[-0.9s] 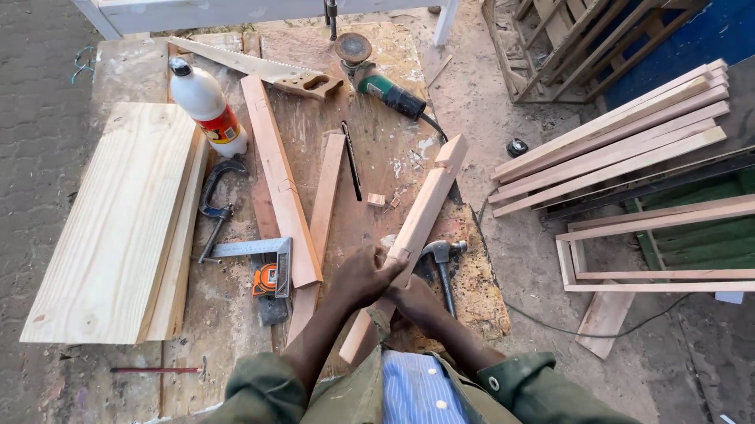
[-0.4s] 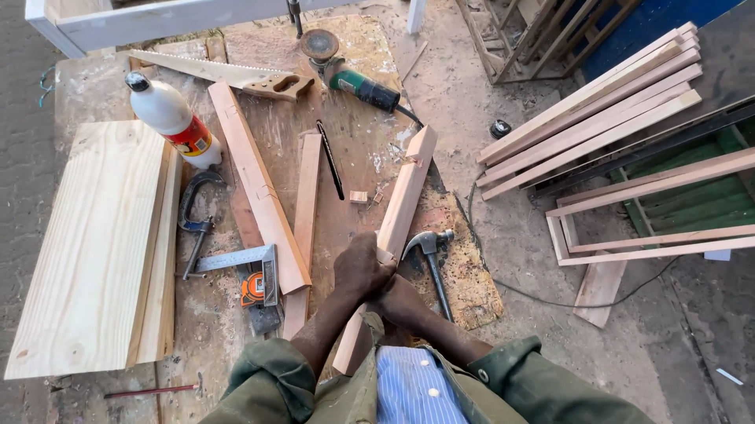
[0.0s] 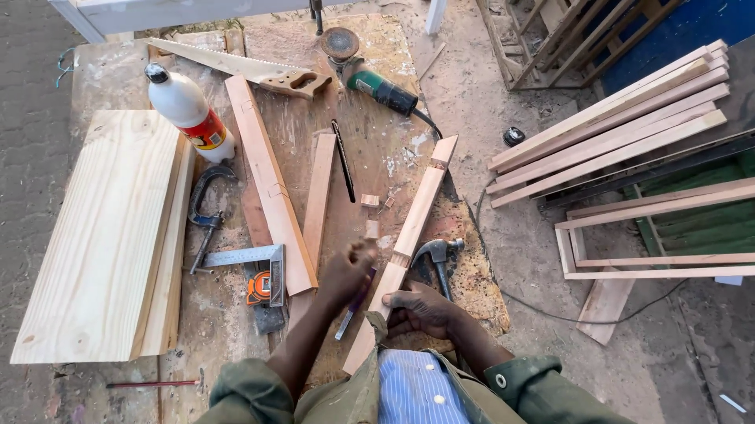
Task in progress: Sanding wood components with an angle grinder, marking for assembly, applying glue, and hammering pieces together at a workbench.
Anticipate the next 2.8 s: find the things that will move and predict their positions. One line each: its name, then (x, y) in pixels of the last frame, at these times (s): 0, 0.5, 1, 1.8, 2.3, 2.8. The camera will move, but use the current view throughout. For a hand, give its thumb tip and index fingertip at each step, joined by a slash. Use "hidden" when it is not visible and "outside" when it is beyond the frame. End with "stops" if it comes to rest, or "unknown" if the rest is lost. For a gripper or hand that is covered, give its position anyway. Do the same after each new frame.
notched wooden beam: (401, 254) (401, 253) (411, 255) (391, 260) (409, 224) (409, 224)
claw hammer: (441, 270) (441, 270) (465, 270) (457, 290) stops
purple-handled chisel: (356, 302) hidden hidden (338, 277) stops
left hand: (373, 257)/(363, 252) (402, 281)/(389, 269) (419, 274)/(404, 257) (386, 281)/(366, 275) (295, 95)/(306, 112) (283, 89)/(301, 75)
right hand: (382, 301)/(378, 292) (391, 306)/(402, 312) (456, 289)/(464, 285) (382, 264)/(393, 270) unknown

